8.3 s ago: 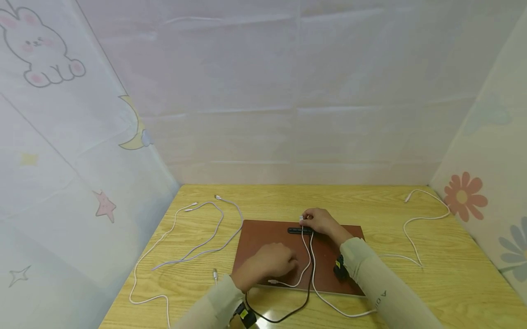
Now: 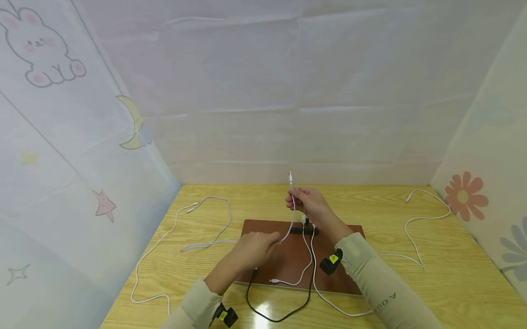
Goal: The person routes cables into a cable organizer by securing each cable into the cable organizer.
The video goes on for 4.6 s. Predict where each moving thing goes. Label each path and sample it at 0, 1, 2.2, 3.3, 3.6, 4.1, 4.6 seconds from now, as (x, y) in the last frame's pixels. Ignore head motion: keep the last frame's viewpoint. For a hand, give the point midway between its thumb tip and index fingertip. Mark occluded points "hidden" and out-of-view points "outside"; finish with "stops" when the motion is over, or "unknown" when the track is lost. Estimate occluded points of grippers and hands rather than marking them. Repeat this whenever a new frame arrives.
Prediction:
lavender cable: (183, 249) (185, 242) (192, 242) (198, 241) stops
left hand: (281, 247) (282, 257) (291, 269) (298, 277) stops
right hand: (294, 193) (296, 198) (300, 209) (302, 214) (301, 216) stops

